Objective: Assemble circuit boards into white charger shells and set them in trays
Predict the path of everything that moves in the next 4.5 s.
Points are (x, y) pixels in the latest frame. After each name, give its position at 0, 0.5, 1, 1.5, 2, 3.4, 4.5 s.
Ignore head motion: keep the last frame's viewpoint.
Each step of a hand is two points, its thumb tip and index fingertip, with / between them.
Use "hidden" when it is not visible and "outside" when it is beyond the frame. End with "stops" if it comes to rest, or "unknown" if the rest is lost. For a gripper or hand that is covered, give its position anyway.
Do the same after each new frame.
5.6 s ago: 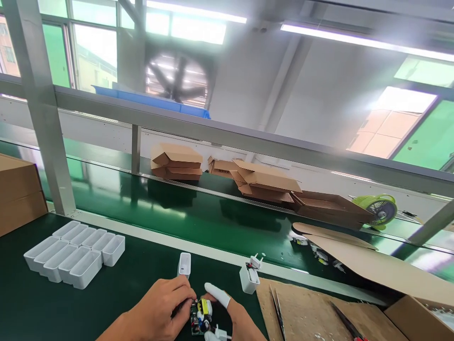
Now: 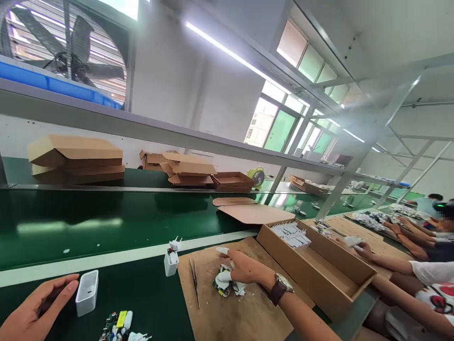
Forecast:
white charger shell: (87, 292) (88, 290) (90, 295) (94, 304) (94, 308) (92, 312) (112, 308)
circuit board with plug cap: (117, 327) (120, 320) (128, 309) (113, 299) (110, 300) (111, 303) (108, 310)
circuit board with plug cap: (226, 278) (226, 264) stops
circuit board with plug cap: (223, 284) (221, 274) stops
right hand: (223, 273)/(218, 252) outside/(128, 309) (147, 316)/(130, 291) (130, 309)/(123, 283) (120, 323)/(120, 284) (133, 309)/(116, 279) (121, 316)/(106, 314)

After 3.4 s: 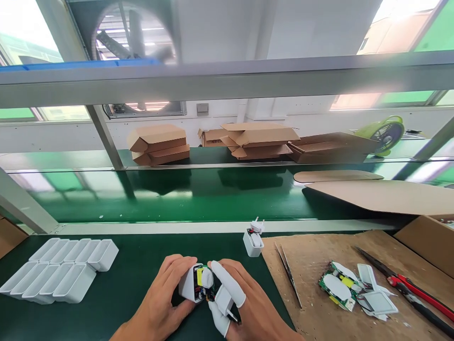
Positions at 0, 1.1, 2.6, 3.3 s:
white charger shell: (189, 283) (203, 285) (198, 290) (204, 292)
circuit board with plug cap: (203, 282) (199, 284) (195, 288) (200, 287)
left hand: (190, 289)/(196, 263) (192, 313)/(186, 247) (191, 290)/(192, 285) (196, 301)/(195, 268)
right hand: (226, 300)/(206, 266) (214, 298)/(200, 291) (209, 304)/(196, 288) (211, 278)/(198, 284)

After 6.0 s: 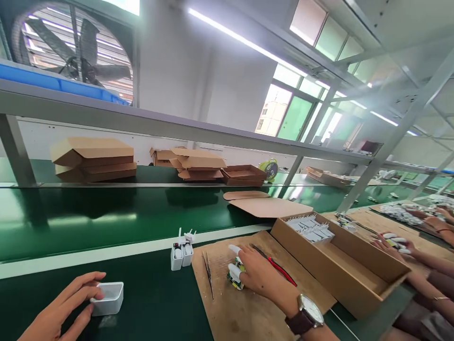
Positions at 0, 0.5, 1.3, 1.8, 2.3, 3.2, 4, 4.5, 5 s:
white charger shell: (107, 297) (107, 301) (106, 293) (110, 293) (110, 295) (114, 300) (122, 300) (123, 298) (128, 296)
circuit board with plug cap: (239, 265) (238, 252) (139, 290) (142, 282) (131, 293) (131, 296) (130, 303) (128, 296) (131, 294)
left hand: (92, 301)/(103, 294) (116, 312)/(111, 313) (107, 310)/(115, 267) (112, 315)/(114, 265) (108, 309)/(118, 265) (108, 314)/(121, 271) (117, 322)/(124, 272) (116, 304)/(120, 266) (117, 324)/(106, 264)
right hand: (235, 270)/(232, 271) (230, 252)/(227, 248) (156, 297)/(147, 267) (155, 292)/(144, 266) (143, 303)/(135, 276) (151, 316)/(132, 280) (138, 320)/(126, 284) (135, 310)/(117, 298) (140, 305)/(123, 301)

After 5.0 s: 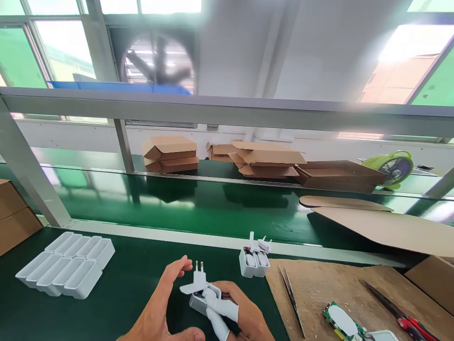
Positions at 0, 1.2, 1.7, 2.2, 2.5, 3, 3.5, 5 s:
white charger shell: (248, 265) (248, 265) (248, 265) (248, 265) (244, 266) (257, 257) (250, 265) (250, 265)
circuit board with plug cap: (249, 259) (249, 259) (249, 259) (249, 259) (244, 263) (258, 253) (250, 259) (250, 259)
white charger shell: (204, 301) (208, 307) (220, 283) (229, 266) (231, 262) (244, 257) (237, 264) (237, 264)
circuit board with plug cap: (204, 296) (204, 301) (220, 278) (230, 263) (232, 260) (245, 253) (238, 257) (238, 257)
white charger shell: (83, 279) (83, 279) (83, 279) (83, 279) (83, 279) (83, 279) (109, 278) (191, 282)
white charger with loose plug cap: (261, 264) (261, 264) (261, 264) (261, 264) (257, 267) (270, 260) (262, 264) (262, 264)
left hand: (196, 327)/(183, 258) (197, 320)/(193, 275) unknown
right hand: (213, 314)/(198, 302) (213, 291)/(200, 297) unknown

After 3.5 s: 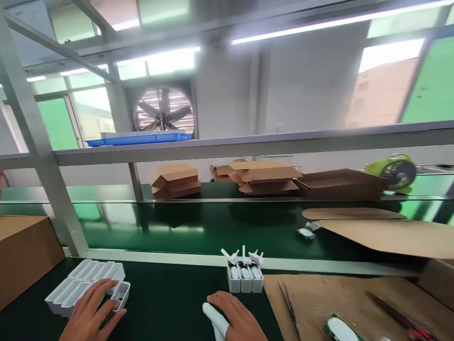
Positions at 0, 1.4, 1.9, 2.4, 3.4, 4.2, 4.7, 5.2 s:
white charger shell: (119, 296) (189, 297) (189, 297) (189, 297) (185, 305) (189, 316) (188, 307) (189, 310)
circuit board with plug cap: (343, 331) (343, 331) (343, 331) (343, 331) (215, 318) (207, 304) (202, 315) (201, 317)
circuit board with plug cap: (306, 233) (306, 233) (273, 233) (317, 320) (321, 316) stops
right hand: (219, 327)/(202, 306) (288, 265)/(281, 259) (273, 235)/(276, 235) (323, 326)/(317, 300) (232, 336)/(218, 299) (223, 323)/(217, 283) outside/(206, 296) outside/(203, 297)

